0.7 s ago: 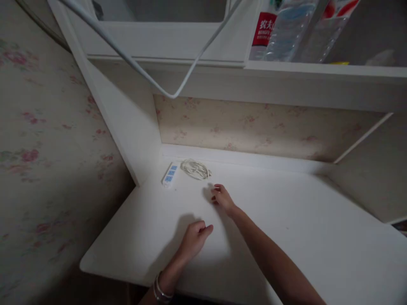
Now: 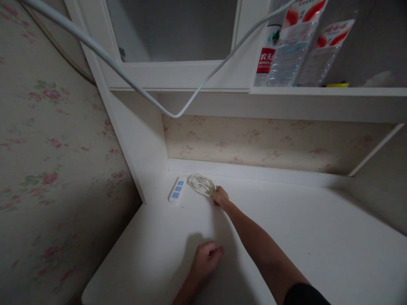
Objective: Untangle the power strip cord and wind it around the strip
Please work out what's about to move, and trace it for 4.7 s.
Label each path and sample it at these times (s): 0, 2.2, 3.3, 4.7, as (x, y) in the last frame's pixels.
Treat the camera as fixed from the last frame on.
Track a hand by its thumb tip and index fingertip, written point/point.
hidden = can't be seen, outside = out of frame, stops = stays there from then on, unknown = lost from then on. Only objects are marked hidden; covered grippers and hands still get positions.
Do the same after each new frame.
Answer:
white power strip with blue sockets and cord: (178, 189) (192, 202) (201, 215) (199, 220)
left hand: (222, 247)/(212, 257) (220, 252)/(224, 245) (253, 243)/(255, 246) (250, 246)/(249, 251)

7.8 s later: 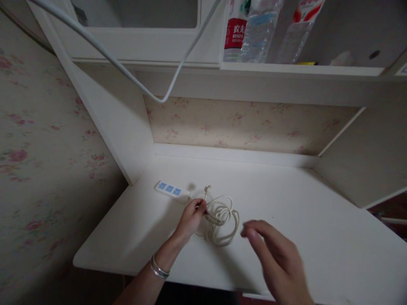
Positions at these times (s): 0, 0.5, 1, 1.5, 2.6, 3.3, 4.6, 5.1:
left hand: (207, 202)/(209, 205) (207, 203)/(209, 206) (206, 205)/(208, 205) (204, 200)/(203, 201) (219, 221)/(217, 210) (216, 220)/(219, 212) (202, 217)/(202, 209) (203, 219)/(204, 218)
right hand: (251, 239)/(244, 229) (227, 216)/(225, 217) (230, 210)/(221, 212) (224, 217)/(219, 213) (224, 211)/(222, 211) (237, 197)/(231, 198) (220, 186)/(219, 182) (226, 195)/(228, 205)

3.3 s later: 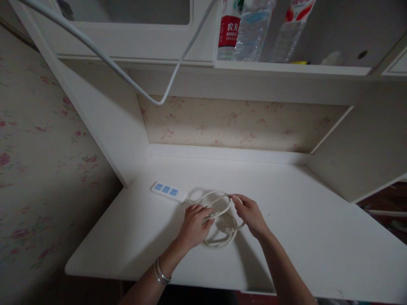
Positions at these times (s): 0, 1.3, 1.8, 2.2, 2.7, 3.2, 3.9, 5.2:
left hand: (213, 220)/(217, 212) (199, 218)/(199, 210) (200, 220)/(201, 218) (199, 218)/(201, 222) (201, 223)/(197, 215) (191, 224)/(192, 224) (185, 227)/(188, 225) (183, 213)/(184, 209)
right hand: (234, 197)/(228, 197) (217, 186)/(216, 182) (223, 195)/(225, 204) (225, 188)/(223, 195) (216, 183)/(211, 179) (195, 195)/(189, 198) (160, 214)/(155, 217) (221, 217)/(223, 227)

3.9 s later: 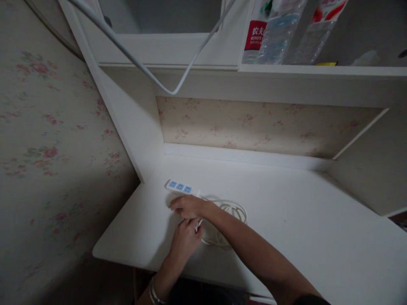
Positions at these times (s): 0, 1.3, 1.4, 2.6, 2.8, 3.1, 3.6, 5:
left hand: (200, 225)/(202, 223) (198, 211)/(199, 208) (198, 212)/(201, 211) (198, 222)/(208, 228) (202, 230)/(215, 236) (207, 249)/(225, 243) (214, 209)/(215, 207) (220, 211)/(220, 209)
right hand: (176, 210)/(172, 212) (238, 218)/(239, 227) (250, 212)/(250, 224) (274, 186)/(274, 188) (272, 177)/(271, 179) (268, 181)/(265, 182) (271, 198)/(268, 197) (225, 208)/(223, 214)

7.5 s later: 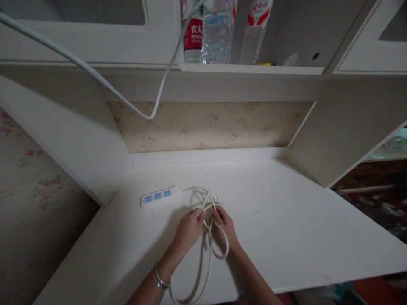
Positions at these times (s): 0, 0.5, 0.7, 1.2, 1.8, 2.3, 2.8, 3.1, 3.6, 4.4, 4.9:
left hand: (204, 213)/(205, 220) (200, 210)/(203, 216) (202, 215)/(203, 221) (199, 208)/(201, 217) (213, 219)/(211, 231) (214, 209)/(214, 219) (201, 200)/(203, 206) (183, 202)/(186, 209) (154, 217)/(158, 219) (146, 235)/(149, 238) (205, 296)/(204, 257)
right hand: (215, 210)/(210, 209) (218, 209)/(213, 214) (219, 210)/(215, 212) (219, 208)/(216, 209) (219, 209)/(215, 207) (219, 212)/(219, 206) (225, 207)/(221, 204) (221, 207)/(218, 204) (243, 239)/(237, 237) (226, 237)/(223, 235) (205, 226)/(201, 221)

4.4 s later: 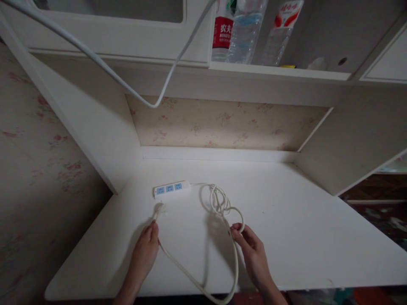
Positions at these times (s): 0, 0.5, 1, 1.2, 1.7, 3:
left hand: (158, 224)/(159, 227) (214, 284)/(214, 249) (193, 248)/(195, 225) (186, 230)/(193, 217) (207, 225)/(209, 229) (181, 217)/(182, 213)
right hand: (235, 232)/(232, 230) (217, 220)/(212, 216) (217, 222)/(211, 214) (215, 223)/(208, 213) (214, 240)/(200, 226) (281, 215)/(276, 211)

